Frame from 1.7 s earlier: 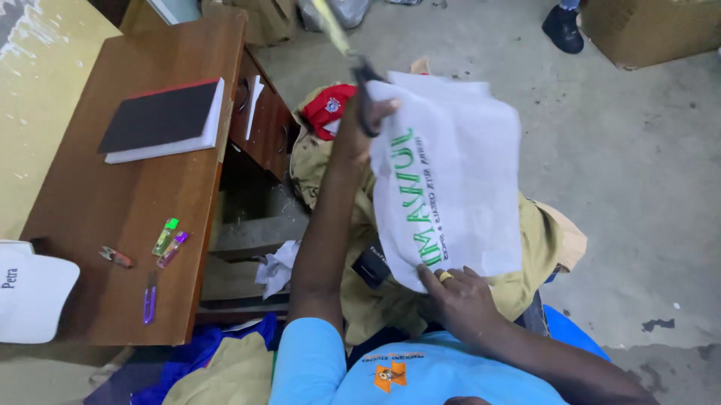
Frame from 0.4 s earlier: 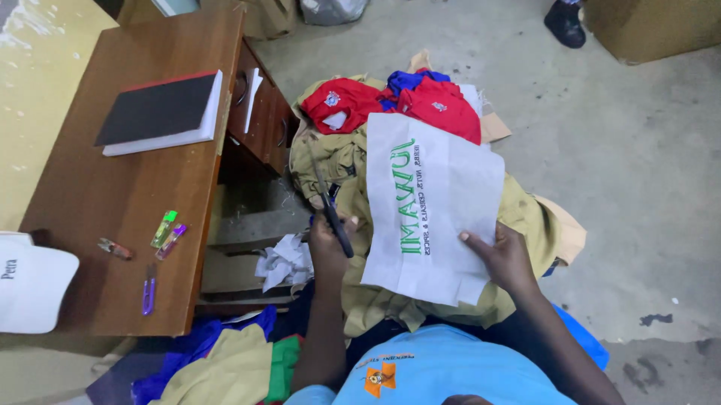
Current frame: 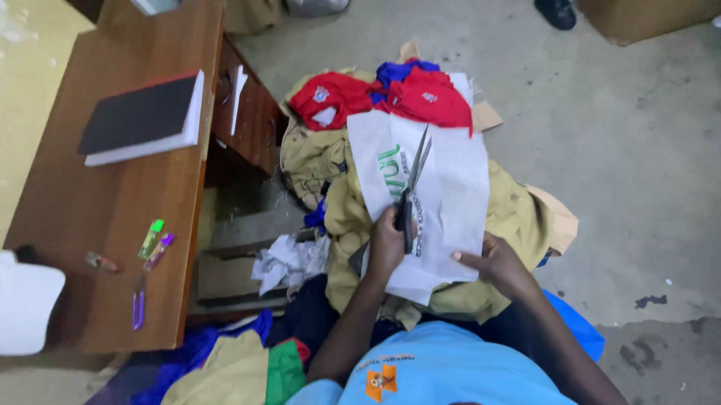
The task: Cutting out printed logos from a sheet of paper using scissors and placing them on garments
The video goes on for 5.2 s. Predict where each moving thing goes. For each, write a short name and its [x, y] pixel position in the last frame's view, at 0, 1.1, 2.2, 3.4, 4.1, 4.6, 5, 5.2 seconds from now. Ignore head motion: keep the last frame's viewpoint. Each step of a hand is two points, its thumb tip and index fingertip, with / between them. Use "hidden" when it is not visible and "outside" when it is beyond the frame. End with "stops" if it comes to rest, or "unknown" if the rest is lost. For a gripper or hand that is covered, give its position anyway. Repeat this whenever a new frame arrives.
large black-handled scissors: [408, 194] [435, 217] [411, 201] [380, 76] [333, 238] [305, 246] [365, 282] [370, 268]
white sheet with green logo: [428, 202] [425, 199] [422, 206] [440, 204] [445, 152] [393, 167] [410, 178] [421, 170]
left hand: [416, 223]/[406, 218] [424, 243]/[422, 234] [421, 231]/[411, 221] [405, 128]/[397, 108] [385, 250]/[363, 243] [356, 244]/[342, 231] [397, 272]/[381, 246] [400, 304]/[398, 288]
right hand: [449, 256]/[454, 246] [448, 258]/[446, 252] [447, 218]/[449, 210] [471, 205]/[475, 183] [497, 56]/[491, 43] [422, 171]/[416, 169] [405, 250]/[398, 213] [393, 250]/[392, 233]

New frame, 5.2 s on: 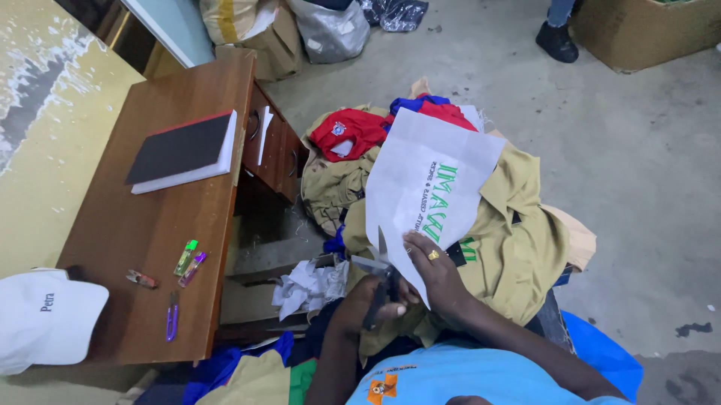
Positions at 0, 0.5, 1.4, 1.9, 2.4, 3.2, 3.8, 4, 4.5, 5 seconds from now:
large black-handled scissors: [386, 278] [353, 224] [366, 175] [391, 201] [375, 182] [413, 203] [393, 213] [370, 212] [375, 207] [361, 246]
white sheet with green logo: [430, 186] [429, 210] [438, 198] [435, 189] [430, 188] [447, 189] [443, 202] [445, 202] [451, 209] [444, 202]
khaki shirt with black tag: [496, 259] [496, 259] [473, 256] [465, 255] [464, 254] [448, 248] [421, 238] stops
left hand: [416, 311]/[414, 297] [382, 234]/[383, 233] [397, 209]/[396, 202] [413, 232]/[409, 219] [392, 216]/[385, 217] [426, 238]/[415, 229] [403, 247]/[394, 236] [396, 243]/[389, 233] [402, 237]/[393, 228] [376, 278]/[360, 270]
right hand: [408, 261]/[406, 245] [423, 296]/[411, 278] [439, 223]/[428, 222] [441, 211]/[421, 224] [447, 204]/[424, 220] [420, 235]/[428, 227] [453, 213]/[463, 229] [458, 213]/[458, 220] [448, 277]/[451, 271] [431, 281]/[437, 272]

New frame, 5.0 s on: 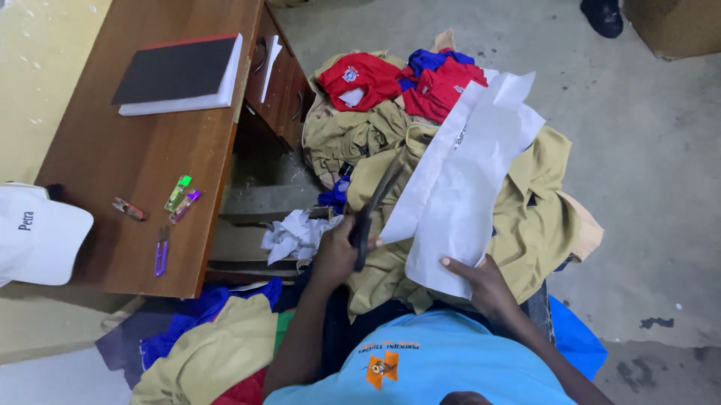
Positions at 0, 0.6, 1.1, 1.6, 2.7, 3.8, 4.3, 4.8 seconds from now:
large black-handled scissors: [370, 208] [369, 315] [380, 292] [384, 283] [414, 262] [429, 252] [423, 263] [425, 242]
white sheet with green logo: [467, 174] [468, 169] [467, 170] [466, 174] [471, 171] [478, 183] [477, 187] [472, 190]
left hand: [381, 244]/[365, 233] [352, 347]/[349, 348] [373, 321]/[377, 324] [385, 309]/[385, 304] [412, 296]/[410, 302] [426, 295]/[430, 301] [419, 308]/[422, 313] [423, 281]/[427, 288]
right hand: [440, 256]/[446, 247] [466, 249]/[452, 218] [455, 257]/[449, 226] [459, 260]/[455, 233] [455, 261]/[454, 253] [459, 273]/[460, 260] [452, 285]/[451, 278] [451, 288]/[448, 280]

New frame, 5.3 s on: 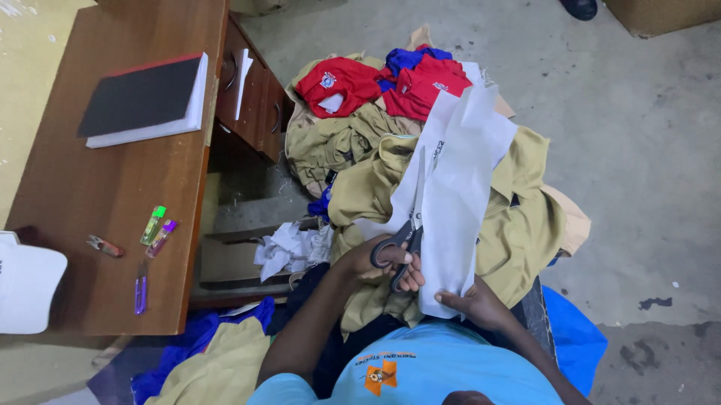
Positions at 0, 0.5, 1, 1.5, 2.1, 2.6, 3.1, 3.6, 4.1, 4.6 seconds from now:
large black-handled scissors: [416, 222] [421, 203] [422, 190] [423, 198] [419, 195] [415, 207] [340, 183] [365, 149] [396, 138] [414, 133]
white sheet with green logo: [451, 194] [454, 195] [451, 192] [457, 199] [456, 202] [454, 209] [456, 196] [456, 208] [455, 206] [453, 202]
left hand: [414, 260]/[420, 269] [414, 236]/[422, 250] [413, 220]/[421, 237] [414, 225]/[422, 240] [414, 226]/[421, 242] [408, 244]/[407, 257] [345, 206]/[338, 205] [335, 173]/[329, 151] [362, 150]/[367, 124] [382, 120]/[382, 113]
right hand: [437, 293]/[435, 283] [436, 292]/[435, 279] [437, 294]/[436, 271] [499, 304]/[501, 290] [460, 148]/[472, 146] [477, 167]/[485, 157] [496, 136]/[482, 139] [469, 129]/[469, 125] [458, 172]/[449, 165] [459, 178]/[449, 170]

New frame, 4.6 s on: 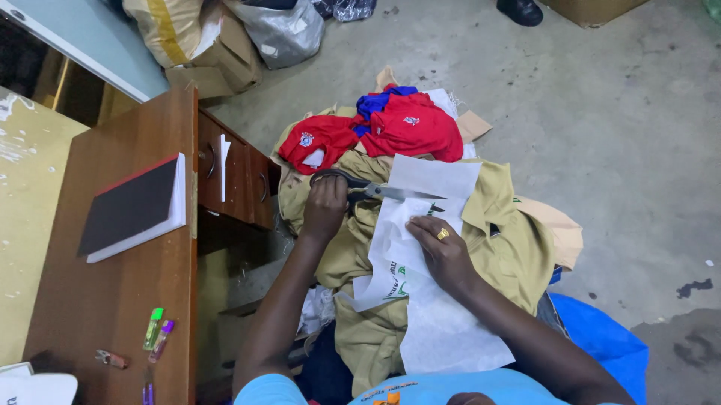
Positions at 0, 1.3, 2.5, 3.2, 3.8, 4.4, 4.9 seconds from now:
large black-handled scissors: [374, 191] [370, 200] [176, 249] [180, 298] [306, 310] [405, 261] [412, 244]
white sheet with green logo: [422, 253] [413, 252] [399, 257] [413, 234] [398, 258] [429, 259] [423, 249]
blank white sheet offcut: hidden hidden [271, 270] [97, 311] stops
left hand: [342, 186]/[339, 181] [342, 199]/[333, 190] [230, 249]/[212, 252] [230, 292]/[221, 287] [341, 321]/[345, 308] [413, 297]/[401, 283] [402, 276]/[397, 269]
right hand: [419, 232]/[407, 227] [414, 234]/[404, 234] [382, 216]/[377, 185] [425, 248]/[415, 246] [427, 270]/[411, 279] [426, 309]/[429, 306] [427, 299]/[431, 302]

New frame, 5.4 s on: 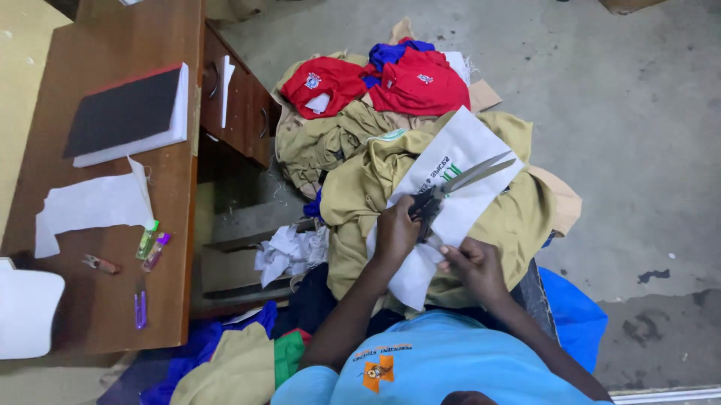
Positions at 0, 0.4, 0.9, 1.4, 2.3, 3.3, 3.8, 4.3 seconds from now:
large black-handled scissors: [442, 191] [414, 191] [398, 154] [415, 158] [195, 218] [386, 226] [334, 228] [328, 215]
white sheet with green logo: [442, 197] [432, 184] [431, 185] [437, 185] [430, 195] [434, 180] [424, 191] [431, 194]
white paper strip: hidden [644, 260] [513, 264] [513, 252] [513, 260] [541, 190] [510, 252] [467, 227]
white paper strip: hidden hidden hidden hidden [297, 202] [454, 252] hidden hidden
left hand: [417, 220]/[414, 207] [413, 215]/[406, 205] [404, 186]/[391, 174] [406, 189]/[401, 173] [318, 249]/[332, 231] [391, 253]/[379, 246] [367, 262]/[358, 251] [378, 256]/[369, 246]
right hand: [441, 247]/[450, 257] [688, 271]/[692, 270] [433, 226]/[427, 206] [429, 215]/[417, 202] [428, 222]/[420, 216] [547, 195]/[540, 194] [451, 254]/[455, 244] [395, 269]/[396, 238]

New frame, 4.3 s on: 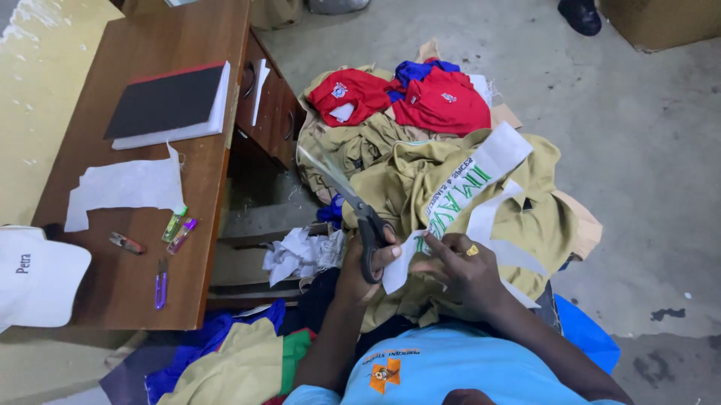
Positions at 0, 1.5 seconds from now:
large black-handled scissors: [360, 208] [431, 253]
white sheet with green logo: [462, 197] [482, 172]
left hand: [405, 252]/[396, 241] [425, 288]/[417, 283]
right hand: [420, 266]/[424, 236] [456, 236]/[445, 231]

